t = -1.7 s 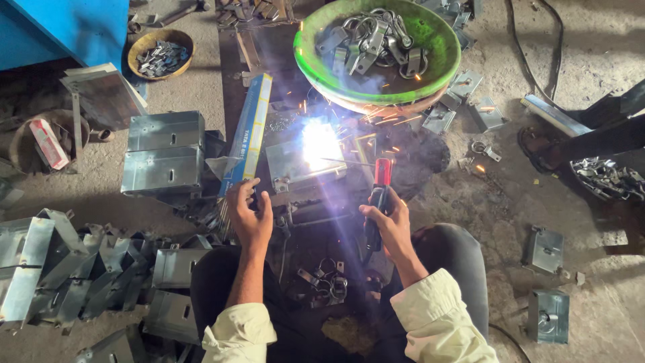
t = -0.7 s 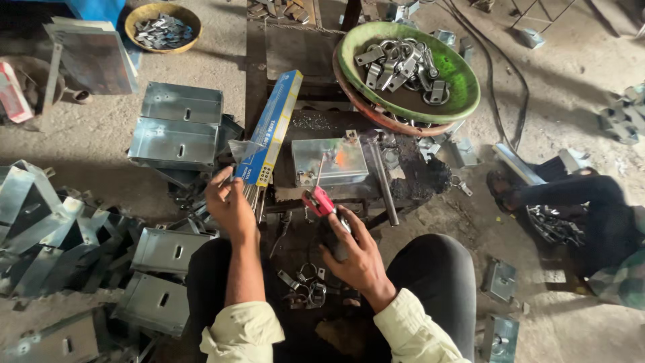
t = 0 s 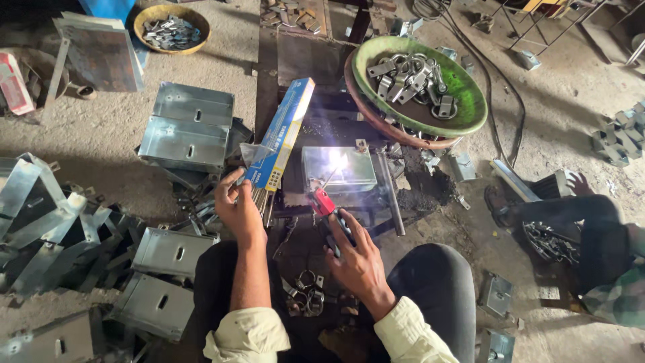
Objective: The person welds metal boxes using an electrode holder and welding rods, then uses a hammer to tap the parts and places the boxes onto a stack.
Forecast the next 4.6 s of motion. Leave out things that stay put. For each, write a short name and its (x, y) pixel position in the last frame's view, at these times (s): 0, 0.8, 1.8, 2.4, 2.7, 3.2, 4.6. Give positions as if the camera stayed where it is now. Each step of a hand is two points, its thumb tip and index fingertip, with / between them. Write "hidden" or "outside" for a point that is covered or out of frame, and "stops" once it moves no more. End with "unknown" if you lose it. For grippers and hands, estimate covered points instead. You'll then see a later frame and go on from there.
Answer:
red and black electrode holder with rod: (331, 217) (329, 210) (321, 212) (326, 206) (327, 203) (328, 202) (476, 297)
left hand: (248, 182)/(240, 170) (244, 181)/(237, 171) (244, 181)/(237, 171) (243, 181)/(237, 171) (243, 179)/(237, 169) (245, 180)/(238, 170) (304, 137)/(291, 138)
right hand: (330, 249)/(331, 214) (323, 245)/(333, 206) (320, 242)/(322, 214) (326, 238)/(331, 206) (326, 239)/(330, 206) (324, 238)/(334, 200) (513, 291)/(502, 284)

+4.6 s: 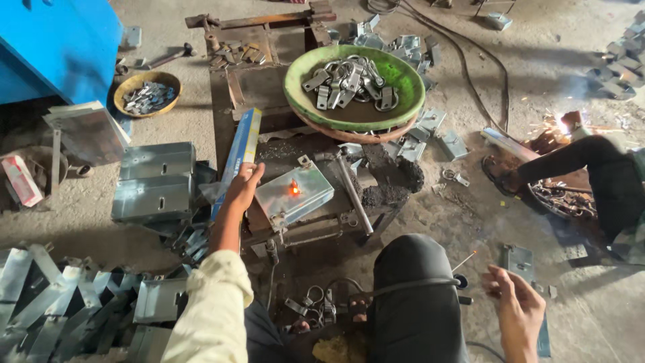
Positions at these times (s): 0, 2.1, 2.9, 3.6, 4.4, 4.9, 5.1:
galvanized metal box: (294, 194) (500, 228) hidden hidden hidden hidden hidden
galvanized metal box: outside outside outside outside (254, 203) (288, 198) (289, 206)
left hand: (262, 166)/(257, 169) (169, 303)/(171, 283) outside outside (249, 215)/(250, 208) (299, 238)/(289, 210) (323, 251)/(308, 212)
right hand: (503, 275)/(493, 269) (519, 236)/(516, 239) (308, 302)/(305, 290) (312, 302)/(312, 283) (309, 296)/(312, 279) (326, 241)/(321, 232) (369, 128)/(369, 123)

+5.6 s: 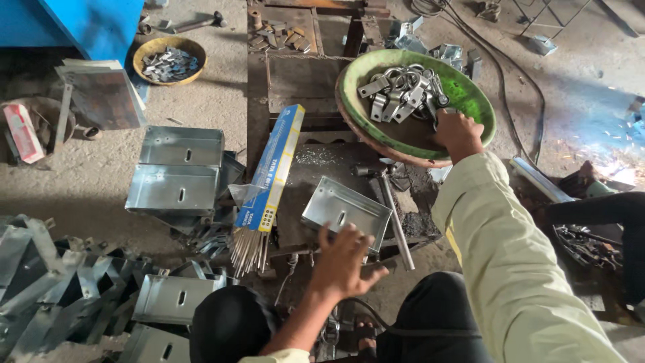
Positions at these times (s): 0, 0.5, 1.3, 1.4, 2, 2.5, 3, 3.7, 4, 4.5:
galvanized metal box: (347, 213) (346, 235) (336, 241) (336, 241) (336, 241) (336, 241) (339, 238) (340, 245) stops
metal ring latch: (443, 116) (438, 123) (356, 237) (350, 267) (345, 267) (313, 247) (329, 240) (340, 246) stops
steel-handled hammer: (393, 214) (393, 214) (393, 214) (393, 214) (393, 214) (393, 214) (393, 214) (386, 215) (420, 266) (567, 319)
left hand: (387, 273)/(370, 238) (361, 277)/(356, 277) (342, 263)/(342, 228) (320, 252)/(334, 231) (331, 272)/(336, 243) (306, 243)/(300, 253) (333, 268)/(337, 261) (351, 288)/(347, 264) (354, 289)/(349, 267) (357, 290)/(351, 269)
right hand: (429, 137)/(440, 120) (432, 133)/(442, 124) (369, 232)/(371, 227) (343, 266)/(344, 256) (369, 244)/(378, 235) (342, 260)/(338, 249) (342, 248)/(338, 241) (384, 246)/(383, 244) (398, 312)/(401, 294) (443, 322)/(442, 318)

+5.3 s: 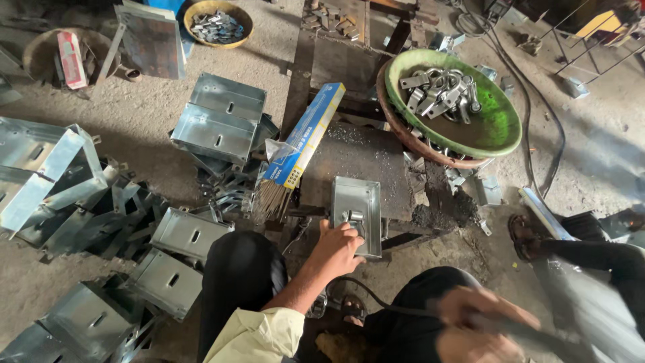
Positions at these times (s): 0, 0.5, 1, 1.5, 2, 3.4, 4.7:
red and black electrode holder with rod: (487, 333) (487, 333) (487, 333) (487, 333) (487, 333) (487, 333) (402, 222)
galvanized metal box: (356, 216) (355, 213) (365, 207) (353, 163) (350, 163) (354, 177) (358, 172)
steel-handled hammer: (534, 333) (412, 216) (402, 222) (434, 229) (385, 207) (389, 192) (389, 192)
left hand: (363, 262)/(358, 245) (363, 260)/(355, 243) (372, 233)/(360, 227) (357, 127)/(338, 139) (357, 126)/(338, 135) (339, 187)/(334, 193) (351, 164)/(357, 159)
right hand: (474, 300)/(478, 290) (404, 238)/(416, 219) (396, 242)/(410, 226) (424, 257)/(444, 243) (390, 239)/(397, 220) (484, 330)/(470, 348) (378, 232)/(409, 218)

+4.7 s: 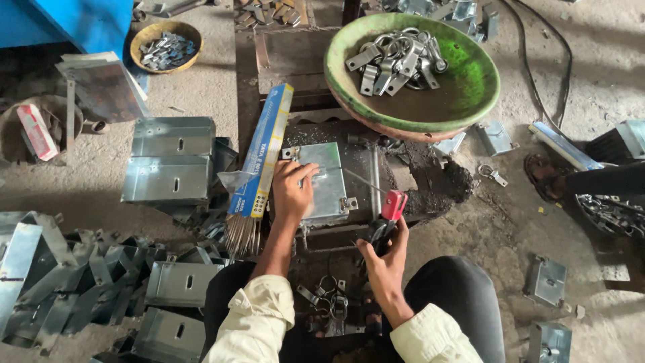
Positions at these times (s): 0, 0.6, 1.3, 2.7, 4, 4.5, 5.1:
red and black electrode holder with rod: (386, 222) (377, 228) (376, 227) (382, 225) (377, 228) (436, 229) (517, 321)
left hand: (311, 173)/(316, 167) (312, 170)/(313, 165) (311, 169)/(314, 166) (310, 172)/(312, 167) (307, 170)/(313, 165) (312, 169)/(314, 165) (345, 198)/(294, 187)
right hand: (361, 242)/(393, 215) (354, 248)/(380, 218) (357, 248)/(380, 217) (359, 243)/(383, 215) (358, 242)/(374, 218) (442, 226)/(436, 213) (518, 322)/(503, 318)

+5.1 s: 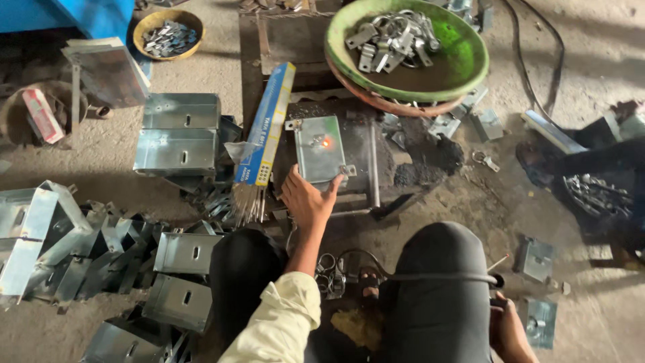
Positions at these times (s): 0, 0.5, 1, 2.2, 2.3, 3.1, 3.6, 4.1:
red and black electrode holder with rod: (497, 289) (493, 288) (493, 288) (493, 256) (520, 233) (390, 182) (380, 193) (376, 192)
galvanized metal box: (319, 149) (328, 149) (366, 202) (327, 160) (331, 165) stops
left hand: (341, 175)/(295, 165) (339, 181)/(293, 160) (309, 221)/(357, 212) (298, 191)/(288, 139) (297, 192)/(287, 138) (272, 193)/(262, 177) (248, 196)/(240, 185) (249, 196)/(243, 185)
right hand: (498, 292)/(486, 290) (510, 283)/(514, 272) (400, 223)/(431, 190) (517, 259)/(490, 247) (541, 236)/(516, 217) (369, 196)/(404, 171) (364, 211)/(396, 185) (360, 208)/(391, 182)

